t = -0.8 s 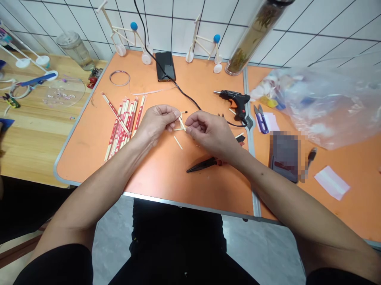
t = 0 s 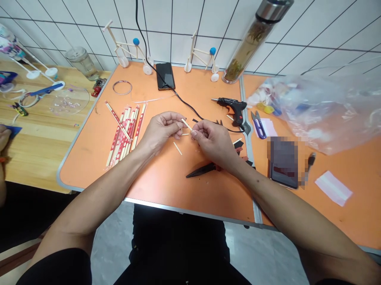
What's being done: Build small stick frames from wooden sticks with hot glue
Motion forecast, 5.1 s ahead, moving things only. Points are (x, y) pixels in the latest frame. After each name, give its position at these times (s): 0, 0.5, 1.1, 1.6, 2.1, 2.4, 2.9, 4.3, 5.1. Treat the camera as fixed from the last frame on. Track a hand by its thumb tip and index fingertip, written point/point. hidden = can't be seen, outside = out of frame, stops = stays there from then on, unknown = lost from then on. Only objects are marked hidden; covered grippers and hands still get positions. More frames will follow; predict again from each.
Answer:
short wooden stick: (187, 124) (191, 122) (195, 124) (194, 125) (195, 125) (201, 124) hidden hidden hidden
left hand: (188, 125)/(184, 121) (190, 119)/(181, 124) (197, 128)/(188, 133) (203, 132)/(191, 138) (202, 131)/(193, 139) (199, 128)/(190, 138) (168, 134)/(171, 137) (179, 153)/(178, 154) (175, 156)/(177, 149)
right hand: (192, 133)/(193, 136) (195, 121)/(197, 131) (192, 123)/(196, 126) (193, 122)/(197, 128) (197, 121)/(202, 125) (195, 126)/(201, 131) (195, 146)/(195, 146) (186, 134)/(180, 135) (182, 136)/(178, 139)

